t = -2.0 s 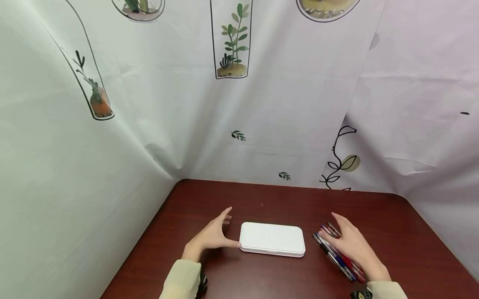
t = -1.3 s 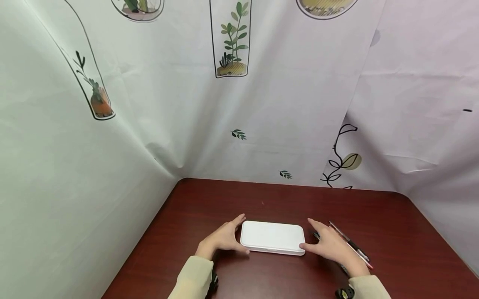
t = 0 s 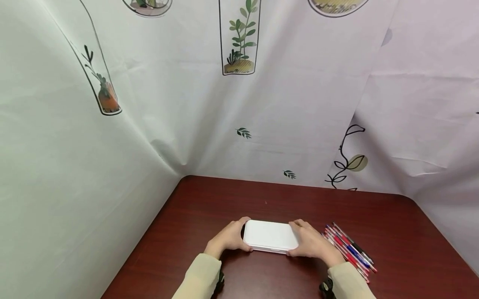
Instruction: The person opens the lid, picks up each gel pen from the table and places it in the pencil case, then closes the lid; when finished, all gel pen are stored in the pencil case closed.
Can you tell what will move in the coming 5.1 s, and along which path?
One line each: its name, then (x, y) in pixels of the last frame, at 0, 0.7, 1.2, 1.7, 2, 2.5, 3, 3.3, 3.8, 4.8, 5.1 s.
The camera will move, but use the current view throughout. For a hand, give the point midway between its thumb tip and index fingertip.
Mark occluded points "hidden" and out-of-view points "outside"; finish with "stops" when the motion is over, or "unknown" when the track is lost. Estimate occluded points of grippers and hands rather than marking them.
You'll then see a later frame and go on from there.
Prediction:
white pencil case: (275, 237) (276, 238) (276, 237) (277, 231) stops
right hand: (286, 241) (286, 242) (289, 228) (296, 212) (298, 208) (301, 203) (300, 204) (302, 204) (319, 210) (347, 237) (350, 242)

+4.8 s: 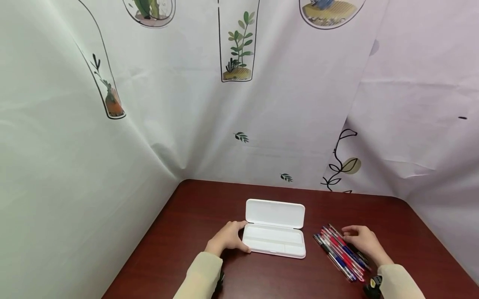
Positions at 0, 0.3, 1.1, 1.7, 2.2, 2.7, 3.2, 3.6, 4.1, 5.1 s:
black gel pen: (349, 245) (349, 245) (348, 245) (350, 243) (338, 236) (319, 230) (301, 228) (292, 226) (282, 230) (277, 237)
right hand: (342, 236) (346, 241) (344, 243) (344, 240) (332, 235) (314, 230) (298, 231) (288, 230) (278, 236) (273, 238)

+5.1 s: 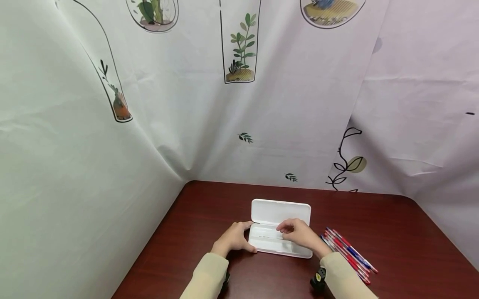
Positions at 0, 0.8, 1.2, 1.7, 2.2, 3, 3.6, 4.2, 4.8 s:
right hand: (278, 237) (284, 233) (292, 233) (305, 233) (320, 235) (343, 243) (352, 248) (354, 247) (347, 241)

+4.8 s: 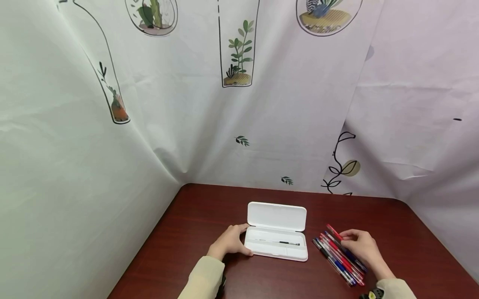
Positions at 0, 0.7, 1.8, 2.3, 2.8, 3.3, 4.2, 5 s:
red gel pen: (346, 244) (328, 240) (296, 236) (289, 236) (281, 237) stops
right hand: (341, 243) (321, 241) (291, 241) (284, 241) (276, 243) (274, 242) (285, 240) (314, 235)

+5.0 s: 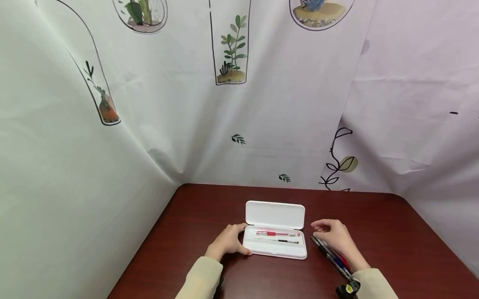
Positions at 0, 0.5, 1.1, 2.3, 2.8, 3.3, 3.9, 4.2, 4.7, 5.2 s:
blue gel pen: (346, 250) (346, 250) (346, 250) (344, 246) (338, 244) (322, 238) (306, 239) (298, 239) (287, 239) (280, 239)
right hand: (313, 234) (330, 240) (339, 245) (341, 248) (334, 246) (318, 240) (301, 242) (293, 242) (283, 244) (277, 244)

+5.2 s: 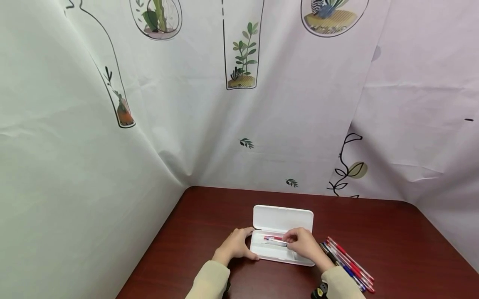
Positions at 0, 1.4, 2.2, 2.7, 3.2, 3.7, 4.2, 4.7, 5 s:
right hand: (285, 248) (289, 243) (307, 247) (319, 248) (333, 250) (345, 256) (349, 257) stops

